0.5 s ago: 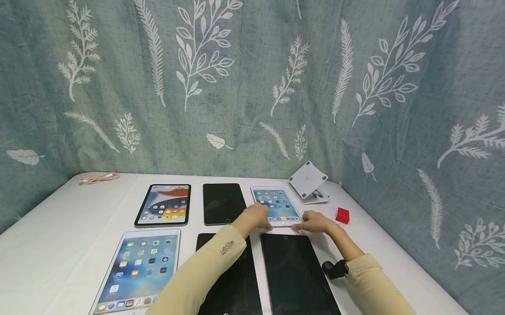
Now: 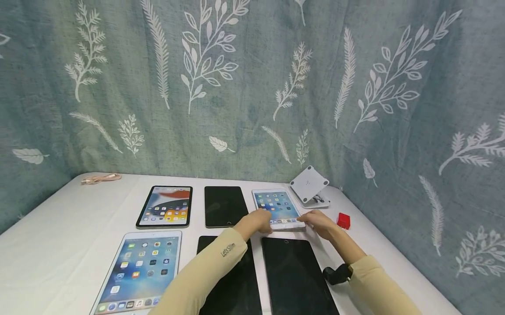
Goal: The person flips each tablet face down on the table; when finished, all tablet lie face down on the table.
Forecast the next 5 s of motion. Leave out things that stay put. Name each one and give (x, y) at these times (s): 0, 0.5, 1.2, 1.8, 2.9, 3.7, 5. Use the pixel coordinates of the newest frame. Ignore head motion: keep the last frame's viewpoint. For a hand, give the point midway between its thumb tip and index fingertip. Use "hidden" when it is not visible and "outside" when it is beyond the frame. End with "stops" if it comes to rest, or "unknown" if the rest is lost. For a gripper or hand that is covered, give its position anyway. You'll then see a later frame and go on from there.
small gold tablet with white bezel: (278, 207) (280, 195) (277, 201) (270, 204) (277, 208) stops
left hand: (275, 225) (282, 226) (290, 193) (276, 193) (272, 223) (270, 223) (218, 221)
right hand: (302, 216) (302, 194) (292, 192) (282, 211) (295, 228) (296, 226) (252, 216)

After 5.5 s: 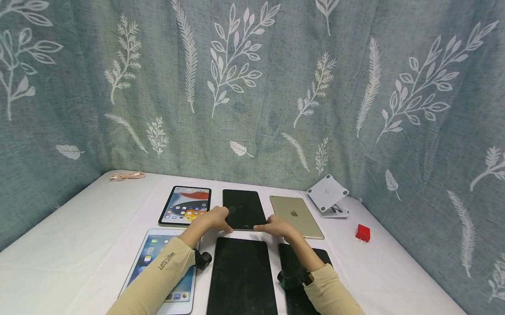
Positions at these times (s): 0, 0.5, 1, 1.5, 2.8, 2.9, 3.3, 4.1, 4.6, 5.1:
space gray tablet with black bezel: (244, 209) (243, 206) (246, 200) (247, 197) (238, 199) (237, 200) (234, 200) (239, 203) (246, 208) (247, 210)
left hand: (236, 224) (238, 224) (242, 225) (247, 223) (244, 190) (242, 190) (236, 194) (230, 212) (238, 220) (238, 226)
right hand: (266, 227) (266, 214) (272, 202) (267, 195) (246, 209) (245, 211) (243, 216) (252, 223) (260, 226) (261, 230)

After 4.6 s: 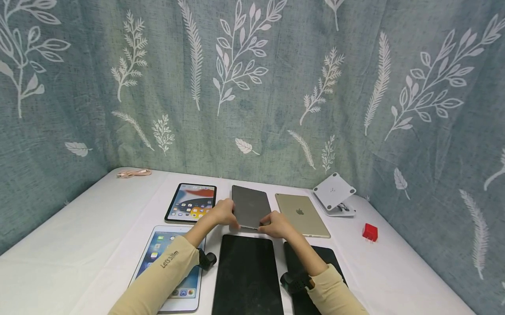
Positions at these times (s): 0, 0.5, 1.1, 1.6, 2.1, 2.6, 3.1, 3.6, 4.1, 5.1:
dark green-gray tablet with thin bezel: (192, 202) (192, 202) (192, 202) (192, 202) (192, 202) (193, 202) (193, 202) (198, 196) (205, 193) (198, 192)
left hand: (244, 218) (243, 224) (238, 212) (208, 204) (190, 211) (188, 211) (189, 213) (194, 213) (206, 213) (207, 180)
right hand: (265, 224) (266, 228) (263, 220) (238, 213) (218, 214) (211, 219) (218, 211) (225, 199) (228, 190) (206, 184)

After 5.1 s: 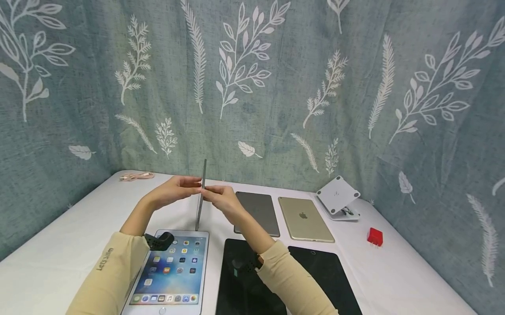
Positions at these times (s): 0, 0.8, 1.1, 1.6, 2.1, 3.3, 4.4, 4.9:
dark green-gray tablet with thin bezel: (201, 195) (199, 194) (198, 194) (193, 192) (187, 192) (194, 198) (200, 208) (199, 208)
left hand: (209, 183) (208, 183) (205, 183) (198, 184) (188, 187) (189, 201) (192, 212) (188, 221)
right hand: (209, 188) (205, 199) (203, 207) (200, 213) (198, 215) (214, 221) (221, 227) (211, 225)

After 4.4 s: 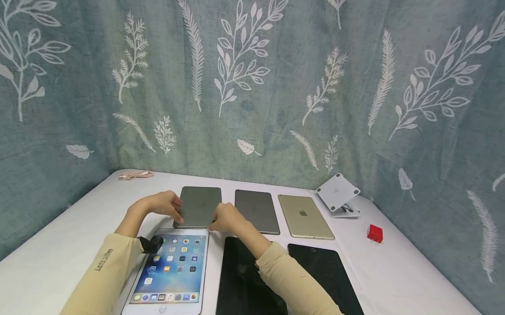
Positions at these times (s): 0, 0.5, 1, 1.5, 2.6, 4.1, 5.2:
large gold tablet with white bezel: (171, 267) (171, 267) (171, 267) (171, 267) (170, 267) (186, 258) (171, 253)
left hand: (192, 210) (187, 220) (178, 232) (172, 240) (173, 242) (199, 236) (190, 198)
right hand: (221, 226) (211, 223) (211, 233) (217, 245) (210, 232) (211, 204) (188, 234)

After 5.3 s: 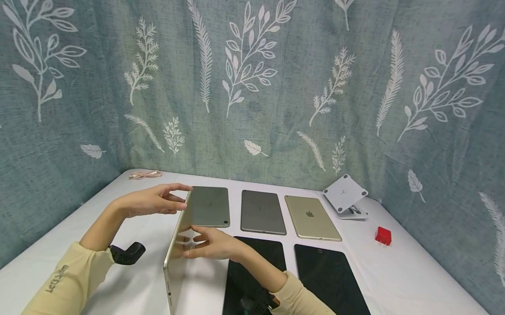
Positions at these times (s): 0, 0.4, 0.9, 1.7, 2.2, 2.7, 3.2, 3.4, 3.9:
large gold tablet with white bezel: (178, 251) (173, 252) (167, 253) (164, 257) (165, 259) (175, 265) (182, 267) stops
left hand: (197, 197) (191, 197) (181, 199) (179, 207) (180, 214) (184, 228) (186, 238) stops
right hand: (196, 235) (195, 237) (193, 242) (197, 243) (201, 247) (216, 259) (220, 261) stops

